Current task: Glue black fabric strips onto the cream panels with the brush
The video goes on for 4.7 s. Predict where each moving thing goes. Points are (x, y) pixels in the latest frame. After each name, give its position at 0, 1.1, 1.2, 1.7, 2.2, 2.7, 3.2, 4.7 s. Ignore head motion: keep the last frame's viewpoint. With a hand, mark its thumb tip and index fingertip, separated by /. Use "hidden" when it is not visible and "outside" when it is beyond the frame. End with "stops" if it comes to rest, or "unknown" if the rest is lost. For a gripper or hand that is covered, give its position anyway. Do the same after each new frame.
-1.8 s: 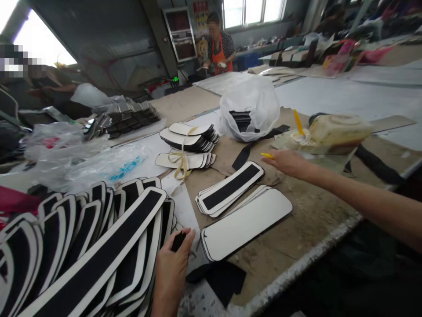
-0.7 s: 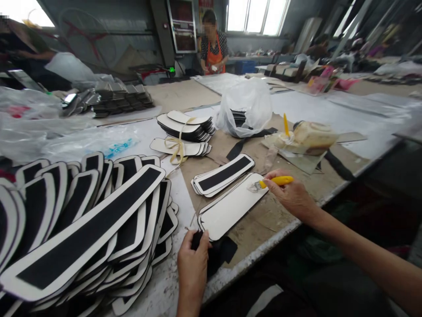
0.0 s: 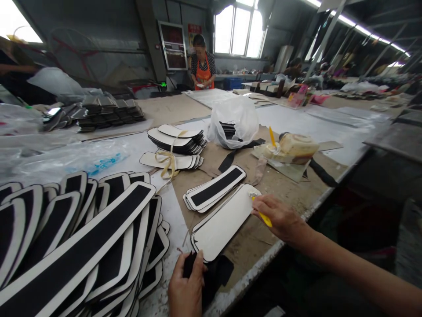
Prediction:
yellow-handled glue brush: (262, 213) (254, 212) (262, 200) (272, 209) (296, 229) (246, 267) (261, 259) (205, 224)
bunch of black fabric strips: (191, 265) (192, 267) (189, 267) (189, 264) (175, 282) (204, 307) (223, 295) (185, 253)
black fabric strip: hidden hidden hidden hidden hidden hidden (232, 258) (231, 231)
left hand: (203, 251)/(197, 260) (202, 252)/(197, 259) (202, 250)/(195, 256) (202, 249)/(197, 261) (189, 266)/(193, 269) (208, 274)/(217, 258) (238, 275)/(242, 278) (196, 241)/(194, 247)
right hand: (254, 216)/(250, 216) (249, 210)/(248, 211) (258, 201)/(257, 201) (265, 208)/(260, 207) (278, 229)/(269, 237) (227, 293)/(229, 287) (237, 258)/(246, 260) (204, 230)/(206, 229)

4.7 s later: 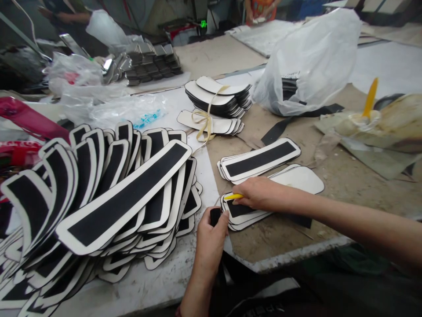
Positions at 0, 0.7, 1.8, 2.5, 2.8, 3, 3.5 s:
yellow-handled glue brush: (237, 196) (236, 199) (312, 172) (332, 172) (349, 171) (356, 183) (374, 208)
cream panel: (277, 191) (277, 191) (277, 191) (277, 191) (275, 194) (280, 196) (283, 214)
bunch of black fabric strips: (215, 217) (217, 213) hidden (219, 213) (219, 214) (215, 217) (202, 236)
black fabric strip: (267, 211) (268, 214) (261, 197) (263, 195) (271, 192) (274, 194) (277, 208)
right hand: (237, 202)/(238, 201) (241, 204)/(242, 200) (295, 177)/(301, 176) (318, 165)/(319, 174) (317, 169)/(325, 177) (318, 172)/(337, 185) (333, 189)/(346, 196)

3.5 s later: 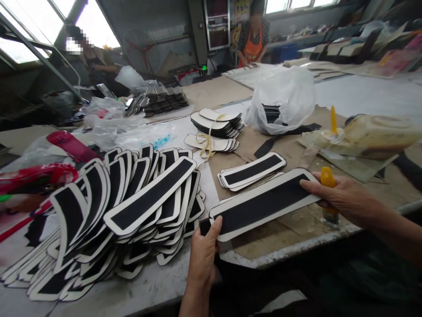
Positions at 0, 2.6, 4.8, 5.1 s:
yellow-handled glue brush: (328, 195) (323, 197) hidden (276, 194)
cream panel: (265, 204) (267, 212) (249, 171) (249, 171)
cream panel: hidden (256, 190) (255, 202) (254, 201)
bunch of black fabric strips: (205, 227) (215, 229) (220, 224) (219, 230)
black fabric strip: (264, 204) (267, 211) (249, 170) (249, 170)
left hand: (221, 216)/(217, 224) (229, 220)/(227, 231) (231, 219)/(231, 229) (230, 225)/(230, 238)
right hand: (298, 184)/(313, 190) (300, 186)/(309, 198) unknown

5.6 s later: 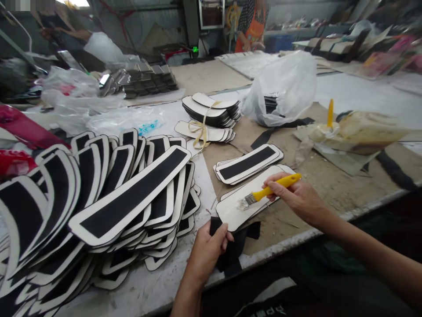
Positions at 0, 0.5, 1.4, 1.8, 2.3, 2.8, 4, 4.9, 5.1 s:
yellow-handled glue brush: (270, 189) (302, 175) (289, 210) (279, 216) (278, 205) (321, 182) (291, 256) (325, 220) (376, 180)
cream panel: (253, 197) (250, 199) (254, 198) (256, 197) (258, 197) (258, 197) (261, 193) stops
bunch of black fabric strips: (218, 228) (218, 227) (219, 225) (220, 225) (220, 226) (220, 225) (274, 286) (286, 265) (257, 270)
black fabric strip: hidden hidden hidden hidden hidden hidden hidden (319, 239) (372, 246)
left hand: (229, 221)/(230, 236) (232, 220)/(230, 237) (233, 219)/(231, 237) (235, 218)/(233, 233) (233, 219)/(233, 233) (233, 219)/(231, 232) (260, 253)/(265, 234) (299, 266)/(301, 275) (270, 266)/(269, 275)
right hand: (268, 184)/(265, 186) (299, 175)/(295, 173) (285, 213)/(276, 205) (277, 216)/(269, 210) (282, 200)/(274, 200) (316, 183)/(312, 178) (271, 272)/(261, 268) (314, 189)/(308, 197) (344, 170)/(342, 183)

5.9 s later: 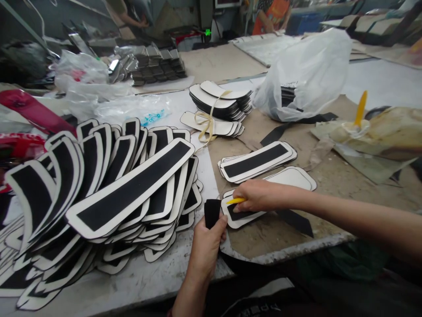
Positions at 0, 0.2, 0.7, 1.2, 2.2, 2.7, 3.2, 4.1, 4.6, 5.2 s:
yellow-handled glue brush: (240, 200) (237, 201) (235, 201) (286, 186) (307, 173) (320, 169) (332, 176) (378, 222) (397, 245) (365, 222)
cream panel: (269, 193) (269, 193) (269, 193) (269, 193) (269, 193) (269, 193) (262, 203) (279, 226) (287, 237) (276, 219)
bunch of black fabric strips: (212, 213) (212, 212) (213, 209) (214, 209) (214, 209) (212, 210) (204, 217) (207, 234) (205, 240) (209, 226)
black fabric strip: (272, 211) (271, 211) (269, 210) (271, 200) (260, 198) (260, 197) (259, 201) (275, 223) (282, 233) (274, 217)
left hand: (229, 215)/(224, 220) (229, 212)/(224, 218) (230, 207)/(224, 218) (230, 208)/(223, 216) (232, 208)/(223, 219) (231, 209)/(221, 218) (223, 215)/(213, 222) (230, 233)/(219, 226) (230, 239)/(219, 224) (225, 221)/(223, 224)
right hand: (237, 212)/(241, 209) (235, 211)/(239, 209) (235, 211)/(237, 206) (281, 193)/(283, 192) (292, 178)/(297, 177) (305, 166)/(310, 175) (312, 175)/(317, 183) (335, 203)/(344, 215) (364, 214)/(356, 221) (338, 191)/(340, 206)

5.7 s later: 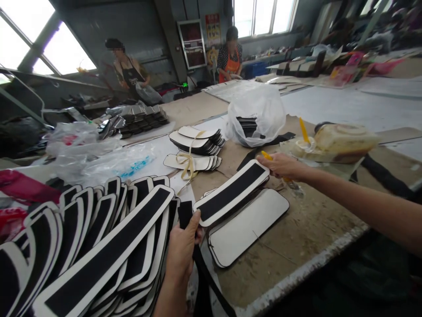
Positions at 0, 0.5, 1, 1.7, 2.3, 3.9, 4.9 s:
yellow-handled glue brush: (305, 220) (284, 202) (259, 224) (291, 213) (259, 257) (283, 293) (315, 218)
bunch of black fabric strips: (186, 216) (201, 253) (204, 258) (202, 258) (204, 259) (244, 307) outside
left hand: (200, 214)/(197, 224) (218, 250)/(214, 252) (216, 256)/(213, 257) (216, 254)/(211, 255) (217, 255)/(213, 256) (262, 304)/outside outside

